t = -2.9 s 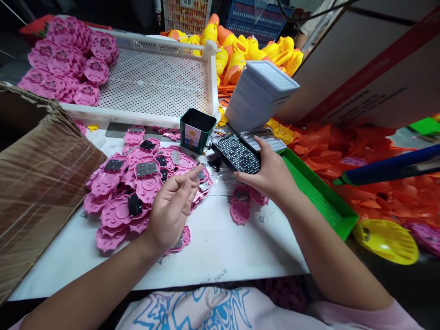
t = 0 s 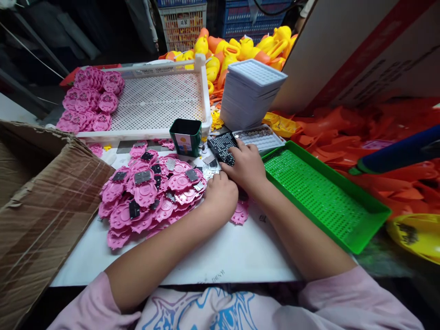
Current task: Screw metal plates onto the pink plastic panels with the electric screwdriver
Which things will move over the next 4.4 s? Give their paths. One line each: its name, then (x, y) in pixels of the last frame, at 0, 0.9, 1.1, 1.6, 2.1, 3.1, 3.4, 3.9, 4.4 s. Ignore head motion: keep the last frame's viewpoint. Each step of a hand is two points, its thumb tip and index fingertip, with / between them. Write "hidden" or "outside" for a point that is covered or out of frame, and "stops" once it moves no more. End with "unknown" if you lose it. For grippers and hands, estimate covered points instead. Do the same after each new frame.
left hand: (229, 187)/(227, 188) (230, 189)/(228, 188) (229, 192)/(229, 194) (232, 207)/(233, 211) (231, 216)/(235, 221) (242, 229)/(247, 232) (242, 230)/(244, 235) (243, 235)/(241, 240) (240, 236)/(239, 241)
right hand: (223, 163)/(227, 154) (225, 159)/(232, 141) (223, 161)/(231, 140) (222, 162)/(230, 143) (247, 151)/(248, 147) (254, 151)/(257, 149) (254, 151)/(258, 149) (234, 146)/(235, 144) (234, 146)/(232, 144)

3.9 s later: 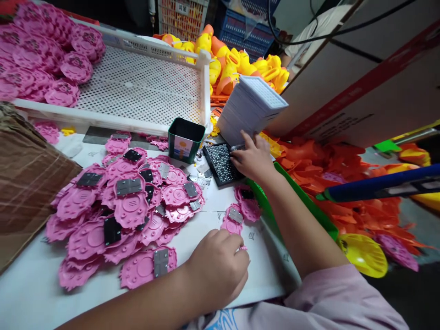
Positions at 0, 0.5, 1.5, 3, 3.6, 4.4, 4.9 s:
right hand: (232, 159)/(232, 156) (232, 159)/(228, 155) (232, 160)/(229, 156) (231, 157)/(227, 154) (229, 160)/(225, 154) (210, 175)/(207, 165) (262, 187)/(254, 174)

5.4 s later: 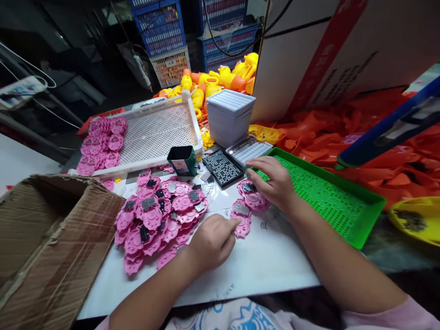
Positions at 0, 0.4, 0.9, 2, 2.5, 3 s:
left hand: (232, 231)/(242, 225) (242, 237)/(245, 239) (231, 226)/(231, 229) (181, 185)/(187, 185) (171, 154)/(170, 147) (171, 132)/(171, 108)
right hand: (247, 170)/(243, 167) (244, 206)/(246, 198) (239, 189)/(243, 188) (244, 174)/(243, 178) stops

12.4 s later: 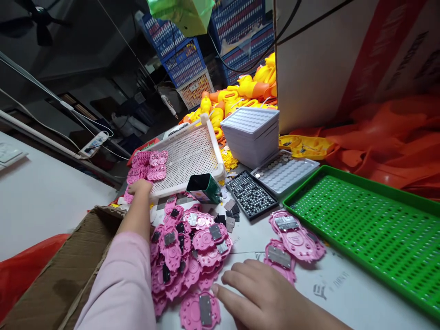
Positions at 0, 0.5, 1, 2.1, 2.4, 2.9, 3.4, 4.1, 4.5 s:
pink plastic panel: hidden hidden (183, 179) (210, 309) (205, 305) (209, 307) (207, 304) (213, 273) (213, 271)
right hand: (231, 302)/(217, 293) (235, 303)/(215, 291) (243, 286)/(229, 271) (225, 315)/(207, 281) (234, 291)/(218, 247) (230, 231)/(223, 226) (231, 232)/(218, 218) (237, 278)/(215, 264) (235, 277)/(215, 263)

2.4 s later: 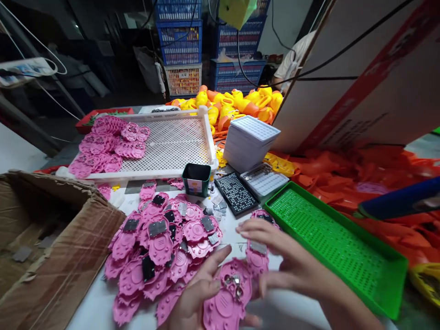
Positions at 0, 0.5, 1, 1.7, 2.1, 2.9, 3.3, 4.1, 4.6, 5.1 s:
pink plastic panel: (228, 296) (225, 298) (223, 296) (217, 263) (216, 261) (221, 264) (229, 274) (232, 273) stops
small gray metal plate: hidden hidden hidden (238, 259) (236, 257) (242, 255) (232, 258) (229, 259) stops
left hand: (218, 283)/(233, 253) (218, 284)/(235, 267) (220, 281)/(232, 258) (232, 266)/(207, 223) (230, 262)/(205, 224) (217, 249)/(220, 226) (236, 258)/(232, 240) (237, 259)/(225, 241) (233, 258)/(228, 239) (233, 258)/(229, 238)
right hand: (252, 277)/(237, 236) (219, 223)/(211, 218) (231, 223)/(221, 209) (250, 264)/(244, 252) (249, 265)/(240, 251) (245, 263)/(240, 249) (242, 270)/(234, 261) (241, 263)/(239, 257) stops

